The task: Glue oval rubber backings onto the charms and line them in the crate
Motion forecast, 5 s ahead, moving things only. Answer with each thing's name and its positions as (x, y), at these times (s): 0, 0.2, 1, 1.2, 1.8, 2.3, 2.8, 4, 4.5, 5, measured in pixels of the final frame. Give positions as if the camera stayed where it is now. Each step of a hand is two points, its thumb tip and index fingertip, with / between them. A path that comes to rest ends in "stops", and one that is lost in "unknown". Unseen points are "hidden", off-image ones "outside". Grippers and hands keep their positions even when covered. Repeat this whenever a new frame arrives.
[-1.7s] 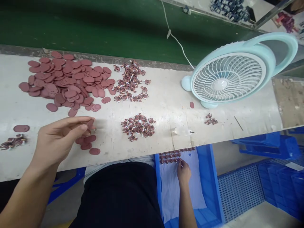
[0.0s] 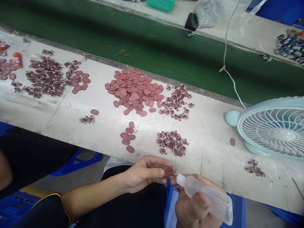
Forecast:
clear plastic glue bottle: (207, 196) (209, 198) (222, 178) (224, 174) (218, 170) stops
pink oval rubber backing: (168, 171) (167, 170) (167, 169) (165, 166) (157, 158) (157, 159) (166, 169) (167, 166) (219, 214) (205, 199)
small red metal charm: hidden hidden hidden hidden (181, 153) (185, 170) (170, 169) (170, 164) (222, 219) (206, 200)
left hand: (166, 173)/(171, 165) (165, 172)/(171, 164) (165, 170)/(170, 163) (163, 167)/(168, 160) (155, 159)/(160, 153) (157, 159)/(161, 154) (164, 173)/(165, 163) (167, 173)/(165, 173) (135, 126)/(136, 121) (140, 121)/(138, 117)

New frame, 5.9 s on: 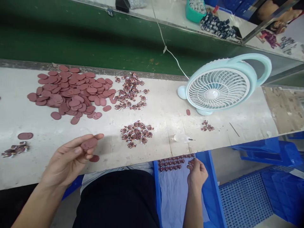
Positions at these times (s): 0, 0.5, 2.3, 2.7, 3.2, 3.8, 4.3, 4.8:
clear plastic glue bottle: (181, 138) (180, 142) (162, 169) (181, 141) stops
pink oval rubber backing: (89, 144) (126, 163) (124, 162) (109, 154) (108, 155) (117, 164) (120, 162) (122, 161)
small red metal charm: hidden hidden hidden hidden (144, 140) (128, 163) (126, 160) (128, 158)
left hand: (86, 145)/(90, 136) (122, 166)/(130, 155) (120, 165)/(129, 154) (106, 156)/(114, 147) (105, 156)/(113, 148) (116, 172)/(121, 156) (118, 169)/(116, 165) (119, 166)/(120, 168)
right hand: (195, 158)/(191, 158) (188, 135)/(173, 136) (152, 169)/(156, 159) (190, 142)/(182, 135) (140, 143)/(144, 140) (126, 167)/(124, 164) (123, 166)/(124, 161) (126, 164)/(125, 160)

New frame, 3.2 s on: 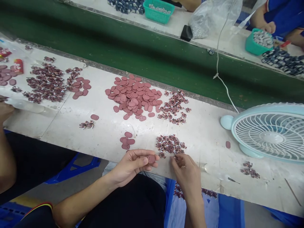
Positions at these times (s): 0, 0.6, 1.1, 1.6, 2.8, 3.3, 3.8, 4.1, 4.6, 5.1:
clear plastic glue bottle: (215, 173) (215, 173) (215, 173) (215, 173) (215, 173) (215, 173) (215, 173) (215, 173) (210, 182) (211, 194)
pink oval rubber backing: (151, 159) (160, 172) (161, 171) (163, 170) (211, 210) (207, 201) hidden hidden hidden hidden
small red metal charm: (174, 156) (167, 175) (165, 171) (167, 169) (209, 206) (207, 199) (209, 197) hidden hidden hidden
pink oval rubber backing: hidden hidden hidden hidden (137, 145) (137, 148) (133, 146) (160, 169) (165, 173) (165, 171)
left hand: (150, 159)/(154, 154) (158, 179)/(163, 166) (160, 177)/(157, 172) (161, 174)/(159, 176) (140, 151)/(143, 143) (139, 149)/(139, 143) (134, 146)/(135, 140) (156, 166)/(160, 162) (162, 165)/(168, 166) (164, 176)/(171, 165)
right hand: (171, 157)/(174, 156) (167, 179)/(168, 175) (164, 176)/(164, 171) (166, 175)/(165, 170) (209, 202)/(210, 202) (205, 195)/(208, 194) (227, 200)/(219, 199) (233, 184)/(206, 168) (217, 182)/(198, 172) (204, 189)/(196, 175)

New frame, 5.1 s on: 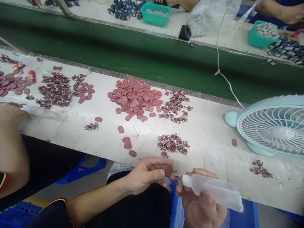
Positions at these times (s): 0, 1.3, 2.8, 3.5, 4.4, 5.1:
clear plastic glue bottle: (214, 191) (209, 197) (213, 167) stops
pink oval rubber backing: (167, 170) (168, 172) (159, 167) (163, 170) (166, 169) (237, 227)
small red metal charm: hidden hidden (173, 176) (167, 169) (169, 168) (238, 225)
left hand: (166, 174)/(173, 163) (166, 174)/(173, 166) (158, 173)/(161, 161) (162, 174)/(161, 172) (164, 177)/(165, 173) unknown
right hand: (206, 186)/(198, 173) (193, 186)/(194, 175) (170, 178)/(170, 171) (167, 176)/(166, 171) (168, 175)/(170, 168) (245, 225)/(243, 226)

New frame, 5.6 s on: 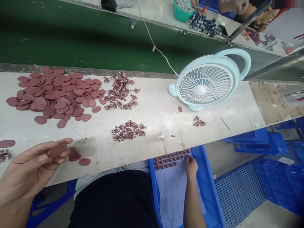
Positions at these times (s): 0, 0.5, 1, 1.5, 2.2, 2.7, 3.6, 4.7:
clear plastic glue bottle: (166, 135) (166, 135) (166, 135) (161, 152) (160, 162) (160, 165) (162, 138) (171, 136)
pink oval rubber backing: (57, 150) (59, 151) (118, 166) (106, 169) (107, 166) (105, 166) (92, 163) (80, 164)
left hand: (58, 150)/(59, 145) (60, 147)/(59, 144) (123, 166)/(130, 159) (119, 176)/(122, 157) (117, 168)/(123, 157) (117, 166)/(123, 157) (108, 163)/(112, 155) (96, 161)/(101, 155)
right hand: (187, 154)/(190, 153) (196, 151)/(195, 151) (178, 132)/(159, 132) (154, 152)/(147, 148) (141, 163)/(146, 153) (138, 165)/(143, 155) (139, 154)/(139, 142) (128, 149)/(134, 150)

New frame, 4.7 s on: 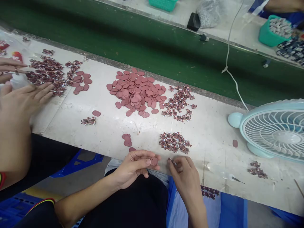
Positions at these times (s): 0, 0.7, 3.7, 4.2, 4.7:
pink oval rubber backing: (153, 161) (164, 172) (208, 206) hidden hidden
small red metal charm: (173, 163) (169, 174) (206, 202) hidden hidden
pink oval rubber backing: hidden hidden hidden (127, 140) (157, 170)
left hand: (153, 160)/(155, 156) (162, 179)/(162, 173) unknown
right hand: (169, 160)/(172, 163) (166, 181)/(166, 172) (206, 199)/(207, 199) (205, 202)/(207, 198) (160, 179)/(159, 172)

